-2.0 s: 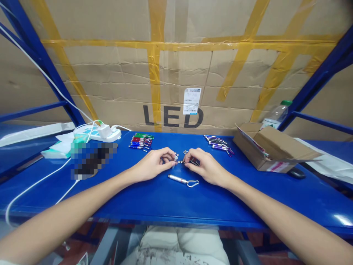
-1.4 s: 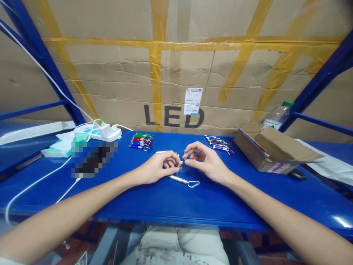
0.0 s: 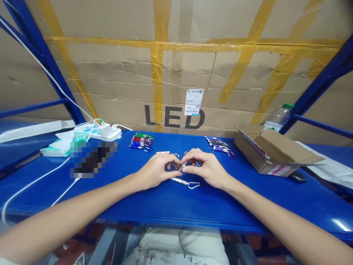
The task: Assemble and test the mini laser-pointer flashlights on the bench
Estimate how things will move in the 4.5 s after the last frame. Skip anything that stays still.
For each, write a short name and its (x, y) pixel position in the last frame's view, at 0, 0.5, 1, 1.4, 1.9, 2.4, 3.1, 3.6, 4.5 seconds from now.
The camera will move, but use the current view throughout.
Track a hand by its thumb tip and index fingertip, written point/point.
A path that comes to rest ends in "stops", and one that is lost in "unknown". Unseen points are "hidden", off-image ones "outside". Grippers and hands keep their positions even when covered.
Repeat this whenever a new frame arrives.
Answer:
silver mini flashlight body: (180, 169) (180, 168) (172, 155) (174, 157) (174, 158) (177, 166) (175, 160) stops
button cell battery: (178, 164) (178, 164) (178, 164) (178, 164) (178, 164) (178, 164) (178, 164) (178, 164) (186, 170)
left hand: (182, 172)/(180, 168) (181, 171)/(180, 167) (174, 157)/(174, 155) (175, 160)/(175, 157) (175, 162)/(175, 158) (179, 168)/(179, 165) (175, 163)/(177, 159) stops
right hand: (181, 169)/(181, 165) (179, 171)/(182, 164) (184, 166)/(176, 164) (184, 169)/(184, 170) (186, 171)/(181, 168) (185, 163)/(183, 157) (187, 163)/(179, 160) (186, 164)/(185, 167) (186, 172)/(187, 172)

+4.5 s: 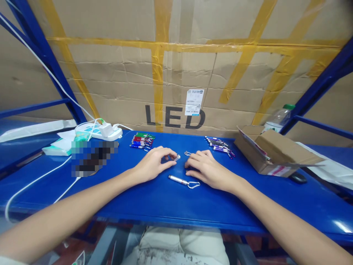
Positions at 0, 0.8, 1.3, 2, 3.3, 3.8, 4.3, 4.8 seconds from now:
silver mini flashlight body: (176, 158) (176, 159) (178, 167) (178, 162) stops
left hand: (176, 162)/(177, 159) (176, 163)/(177, 160) (179, 169)/(181, 167) (178, 166)/(180, 162) (179, 164)/(181, 161) (179, 164)/(181, 164) (179, 164)/(181, 164) (180, 162)/(178, 169)
right hand: (186, 171)/(188, 172) (190, 170)/(188, 168) (188, 164)/(184, 158) (193, 155)/(190, 157) (188, 160)/(187, 162) (187, 163)/(186, 166) (185, 162)/(187, 167) (186, 160)/(186, 165)

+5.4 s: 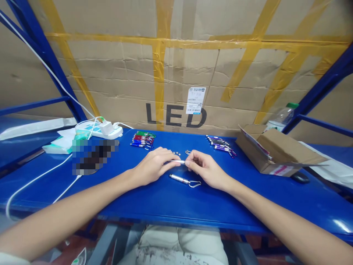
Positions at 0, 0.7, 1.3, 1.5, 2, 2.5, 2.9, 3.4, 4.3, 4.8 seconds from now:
silver mini flashlight body: (178, 162) (180, 163) (180, 163) (179, 159) (178, 157) (180, 160) (180, 161) (180, 162) (178, 156) (174, 155)
flashlight end cap with carabiner: hidden hidden hidden (196, 163) (191, 156) (187, 160) (187, 159) (187, 159) (186, 155) (187, 154)
left hand: (180, 164)/(181, 163) (181, 163)/(177, 171) (180, 166)/(182, 162) (179, 160)/(181, 157) (178, 158)/(180, 157) (181, 161)/(182, 161) (181, 163)/(183, 161) (182, 163)/(183, 162) (179, 157)/(180, 157) (178, 155)/(179, 154)
right hand: (184, 161)/(188, 166) (189, 163)/(187, 168) (184, 161)/(189, 167) (193, 153)/(195, 157) (194, 157)/(195, 162) (187, 162)/(183, 161) (188, 161)/(182, 157) (190, 162)/(180, 156) (186, 160)/(181, 161) (191, 153)/(187, 158)

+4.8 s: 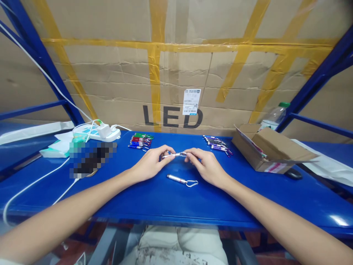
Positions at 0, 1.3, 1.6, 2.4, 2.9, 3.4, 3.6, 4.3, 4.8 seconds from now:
silver mini flashlight body: (172, 155) (176, 172) stops
silver mini flashlight body: hidden (165, 151) (163, 152) (166, 148) (167, 148) (170, 155) (172, 156) (175, 161) (174, 158)
flashlight end cap with carabiner: (184, 155) (190, 175) stops
button cell battery: hidden (177, 155) (177, 155) (176, 159) (179, 159) (180, 157) (181, 156) (184, 153) (183, 156)
left hand: (175, 156)/(176, 154) (175, 162)/(174, 166) (167, 151)/(168, 150) (164, 150)/(167, 146) (168, 153)/(169, 149) (173, 158)/(173, 156) (174, 160)/(176, 158) (177, 165)/(179, 162) (177, 164)/(178, 161)
right hand: (188, 153)/(183, 159) (190, 169)/(193, 173) (184, 162)/(181, 163) (182, 161)/(174, 163) (185, 163)/(176, 162) (183, 161)/(179, 162) (184, 160)/(183, 163) (184, 154)/(186, 151) (183, 158)/(184, 152)

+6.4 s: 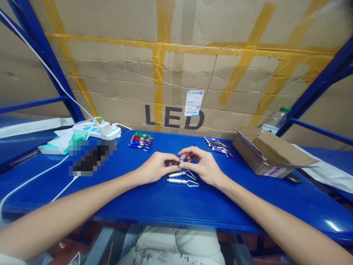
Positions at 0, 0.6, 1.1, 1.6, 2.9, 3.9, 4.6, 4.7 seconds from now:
silver mini flashlight body: (178, 165) (175, 161) (174, 158) (177, 161) (179, 166) (174, 157) stops
left hand: (182, 168)/(182, 167) (176, 161)/(181, 160) (175, 160)/(178, 158) (177, 163)/(180, 161) (182, 168)/(185, 166) (175, 159)/(178, 157) stops
right hand: (179, 164)/(179, 156) (187, 159)/(186, 161) (187, 162)/(187, 164) (184, 160)/(184, 155) (178, 169)/(186, 162) (188, 164)/(192, 166) (188, 165)/(187, 165) (189, 166)/(187, 165)

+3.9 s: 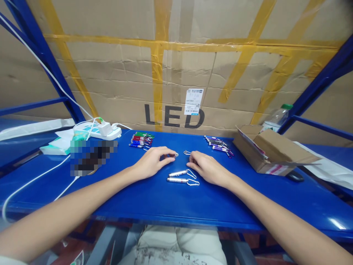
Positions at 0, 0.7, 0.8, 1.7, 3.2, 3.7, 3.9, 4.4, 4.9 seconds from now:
flashlight end cap with carabiner: (187, 152) (187, 152) (187, 152) (187, 152) (187, 152) (187, 154) (188, 155) (186, 155) (183, 160)
button cell battery: hidden (187, 163) (187, 164) (182, 158) hidden hidden hidden hidden hidden
right hand: (188, 163)/(192, 165) (188, 164)/(187, 164) (189, 164)/(187, 164) (187, 157)/(183, 159) (194, 150)/(188, 146) (189, 156)/(185, 155) (190, 156)/(187, 158) (188, 153)/(184, 156) (185, 157)/(185, 159)

